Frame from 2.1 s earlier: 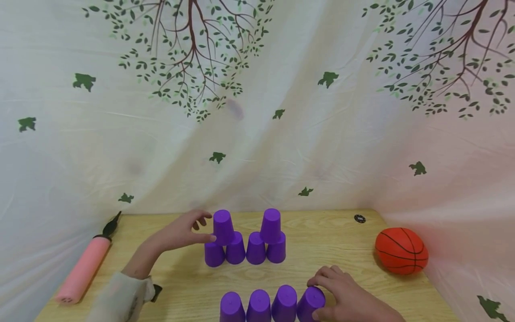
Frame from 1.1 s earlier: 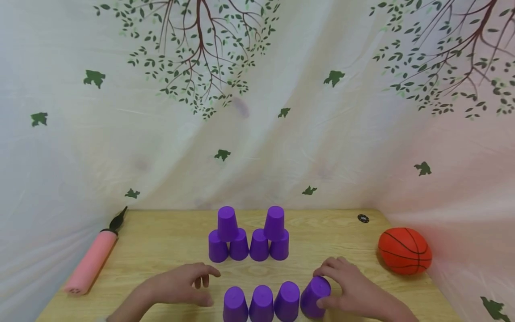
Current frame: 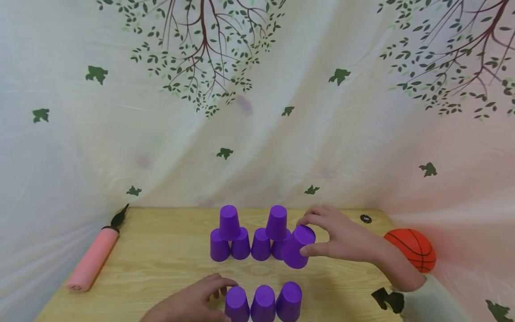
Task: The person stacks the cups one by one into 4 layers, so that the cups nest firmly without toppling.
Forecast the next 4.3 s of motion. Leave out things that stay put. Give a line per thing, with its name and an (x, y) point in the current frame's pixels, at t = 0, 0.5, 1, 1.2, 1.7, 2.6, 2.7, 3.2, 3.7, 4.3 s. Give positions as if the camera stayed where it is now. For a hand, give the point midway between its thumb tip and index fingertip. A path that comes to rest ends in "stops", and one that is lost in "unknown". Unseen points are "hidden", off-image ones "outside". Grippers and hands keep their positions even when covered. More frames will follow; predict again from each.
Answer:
purple plastic cup: (299, 247) (278, 231) (262, 219) (258, 218) (254, 216) (252, 221) stops
right hand: (299, 241) (277, 225) (261, 212) (257, 211) (252, 210) (249, 213) stops

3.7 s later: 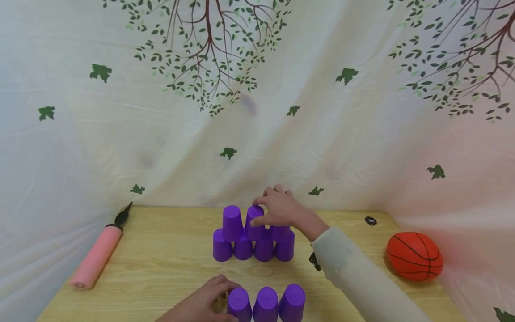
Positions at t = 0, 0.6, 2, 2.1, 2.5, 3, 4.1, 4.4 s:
purple plastic cup: (239, 305) (239, 305) (238, 301) (237, 299) (229, 278) (223, 239) (236, 198) (238, 197)
left hand: (241, 304) (242, 304) (240, 299) (238, 296) (230, 274) (225, 234) (236, 197) (239, 195)
right hand: (253, 214) (253, 214) (284, 225) (289, 233) (293, 275) (292, 295) stops

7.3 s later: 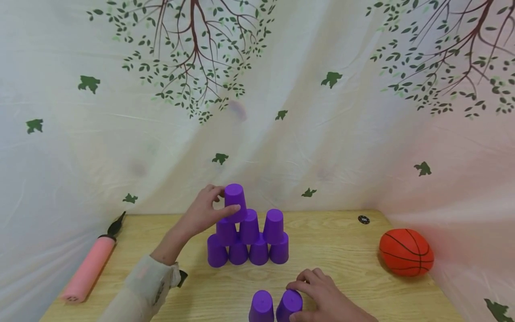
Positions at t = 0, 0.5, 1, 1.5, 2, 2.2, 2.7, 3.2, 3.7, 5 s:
purple plastic cup: (289, 306) (291, 305) (292, 301) (293, 282) (295, 252) (293, 241) (278, 223) (271, 212) (267, 203) (262, 202)
left hand: (236, 201) (221, 205) (214, 266) (238, 302) (253, 307) (257, 307) (262, 308) stops
right hand: (288, 302) (289, 302) (290, 295) (293, 277) (295, 248) (293, 235) (279, 214) (272, 203) (268, 193) (261, 194)

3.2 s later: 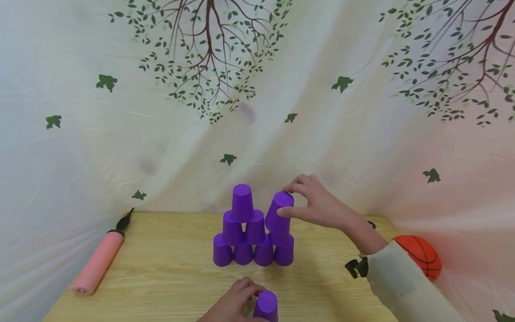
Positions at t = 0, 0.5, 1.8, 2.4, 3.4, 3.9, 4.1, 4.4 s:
purple plastic cup: (278, 213) (275, 204) (269, 203) stops
purple plastic cup: (266, 307) (266, 307) (266, 307) (266, 307) (264, 302) (250, 274) (245, 255) (239, 230)
left hand: (268, 308) (269, 307) (268, 308) (267, 308) (267, 302) (253, 269) (247, 249) (239, 228)
right hand: (281, 204) (276, 194) (269, 194) (268, 194) (274, 191) (292, 201) (298, 210) (307, 228)

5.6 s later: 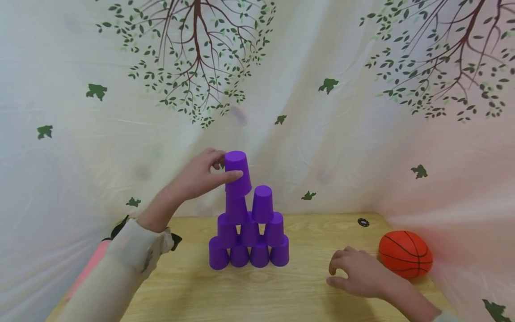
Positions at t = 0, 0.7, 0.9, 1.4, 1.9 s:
purple plastic cup: (237, 174) (245, 172) (246, 172) (248, 175) (249, 175)
left hand: (239, 170) (247, 168) (249, 168) stops

